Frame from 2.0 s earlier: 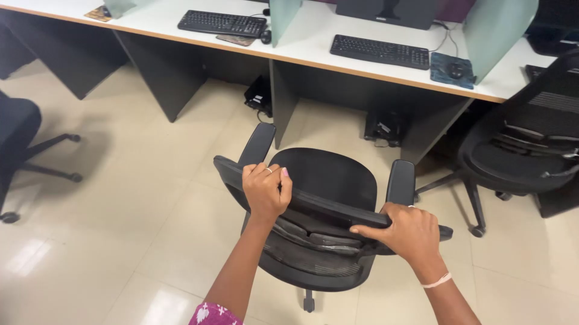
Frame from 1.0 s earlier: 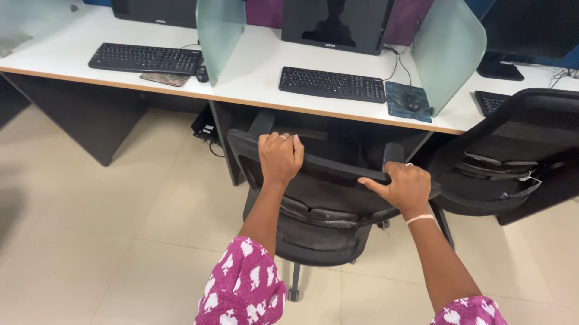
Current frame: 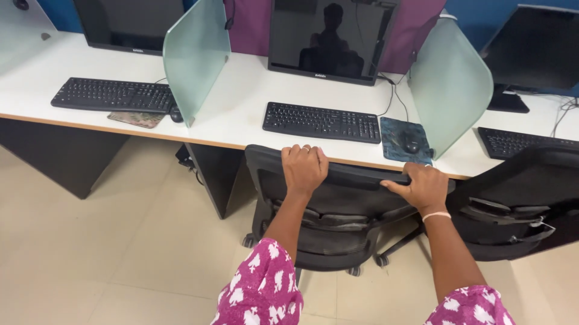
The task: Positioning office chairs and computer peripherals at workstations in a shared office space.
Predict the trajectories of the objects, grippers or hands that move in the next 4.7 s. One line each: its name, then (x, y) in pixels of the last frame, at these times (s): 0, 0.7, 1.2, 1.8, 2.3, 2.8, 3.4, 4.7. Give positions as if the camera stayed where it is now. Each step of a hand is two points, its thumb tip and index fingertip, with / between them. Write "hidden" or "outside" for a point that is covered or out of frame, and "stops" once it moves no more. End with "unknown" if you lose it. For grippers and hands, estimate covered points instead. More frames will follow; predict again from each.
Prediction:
black mesh-back office chair: (327, 208) (333, 195) (336, 187) (343, 186) (340, 192) (328, 177) stops
black Logitech keyboard: (113, 96) (113, 96) (113, 96) (113, 96) (113, 96) (113, 96) (113, 96) (191, 145)
left hand: (319, 149)/(315, 154) (324, 126)/(320, 132) (324, 129)/(320, 134) (316, 135)/(306, 133) (236, 152)/(236, 129) (157, 127)/(154, 124) (104, 99)/(102, 102) (99, 110)/(95, 109)
right hand: (381, 182)/(410, 177) (378, 155)/(404, 147) (384, 141)/(400, 144) (346, 129)/(358, 141) (273, 126)/(282, 110) (181, 115)/(182, 108) (135, 101)/(146, 79) (209, 115)/(230, 113)

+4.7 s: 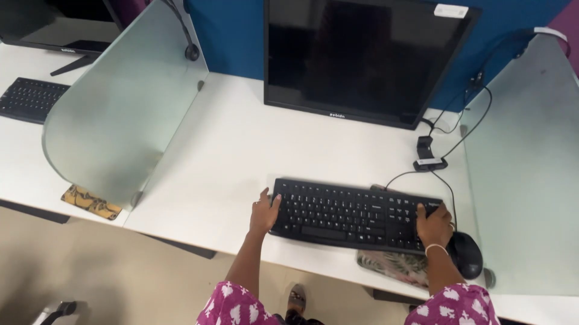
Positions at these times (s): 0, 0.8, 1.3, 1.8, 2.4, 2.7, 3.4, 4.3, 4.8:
black Logitech keyboard: (355, 216) (320, 187) (313, 190) (314, 188) (317, 199) stops
leaf-patterned mouse pad: (396, 260) (396, 260) (396, 260) (396, 260) (497, 204) outside (560, 223) outside outside
black wired mouse: (465, 255) (465, 255) (465, 255) (465, 255) (465, 255) outside outside outside outside
left hand: (280, 197)/(265, 188) (237, 155)/(233, 158) (231, 163)/(226, 165) (239, 157)/(235, 160) (399, 133)/(388, 115) outside outside outside outside/(560, 198)
right hand: (419, 205)/(445, 202) (396, 168)/(412, 168) (386, 171)/(403, 170) (383, 177)/(410, 170) (512, 192)/(530, 188) outside outside outside outside

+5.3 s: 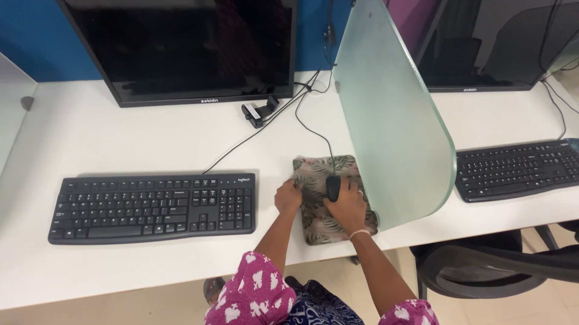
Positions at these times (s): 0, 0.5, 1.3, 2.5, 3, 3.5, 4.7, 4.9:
leaf-patterned mouse pad: (333, 200) (333, 200) (334, 180) stops
black wired mouse: (334, 189) (330, 188) (326, 162) stops
black clip-on webcam: (256, 113) (256, 113) (240, 97) (313, 11) outside outside outside outside
left hand: (301, 185)/(296, 187) (303, 188)/(288, 178) (184, 92)/(180, 82) outside outside outside outside outside
right hand: (325, 201)/(342, 179) (320, 204)/(337, 179) (204, 88)/(208, 74) outside outside outside outside outside

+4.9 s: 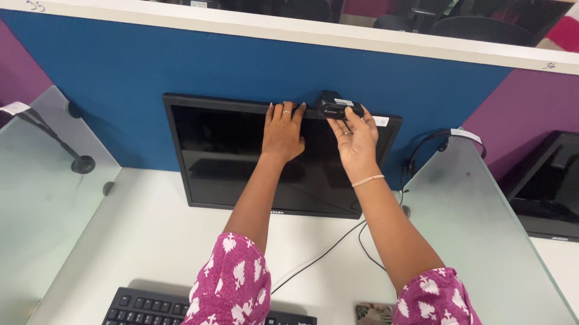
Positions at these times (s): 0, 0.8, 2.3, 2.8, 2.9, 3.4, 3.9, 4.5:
black clip-on webcam: (340, 107) (344, 119) (346, 123) stops
black headset with white label: (447, 141) (447, 141) (447, 141) (447, 141) (447, 141) (491, 126) (484, 129) (503, 146)
left hand: (301, 139)/(301, 102) (298, 141)/(305, 104) (346, 182)/(366, 161) (458, 179)/(482, 160) (477, 167)/(495, 144) (483, 134)/(484, 118) (473, 138)/(490, 118) (497, 182)/(513, 154)
right hand: (349, 109)/(356, 104) (355, 122)/(362, 115) (431, 150)/(448, 139) (539, 139)/(529, 137) (532, 142)/(523, 135) (523, 127)/(522, 117) (514, 134)/(523, 130) (533, 164)/(557, 151)

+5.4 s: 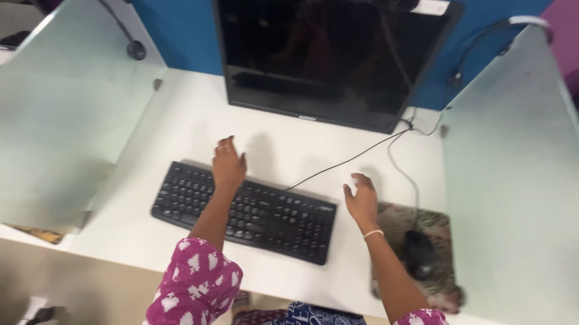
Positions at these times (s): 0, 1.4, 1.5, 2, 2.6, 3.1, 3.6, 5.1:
black Logitech keyboard: (244, 212) (230, 215) (232, 215) (236, 216) (233, 223) (277, 210) stops
left hand: (243, 155)/(230, 138) (160, 180)/(159, 181) (161, 180)/(160, 180) (163, 182)/(162, 181) (148, 208)/(149, 202) (165, 233)/(152, 218) (197, 295)/(188, 293) outside
right hand: (345, 186)/(352, 175) (303, 218)/(312, 214) (306, 218)/(317, 214) (307, 220)/(324, 215) (303, 226)/(325, 223) (293, 251)/(311, 237) outside/(282, 324) outside

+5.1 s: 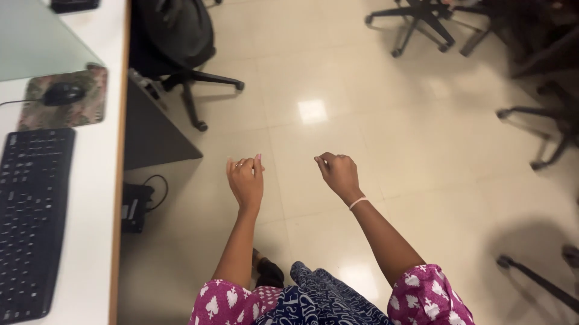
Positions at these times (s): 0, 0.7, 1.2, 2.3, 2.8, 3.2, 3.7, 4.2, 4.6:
black mesh-back office chair: (556, 284) (556, 284) (556, 284) outside outside outside outside outside outside
left hand: (259, 157)/(259, 170) outside/(571, 280) outside outside outside outside outside outside (541, 163)/(552, 140)
right hand: (317, 159)/(321, 163) outside outside outside outside outside outside outside outside

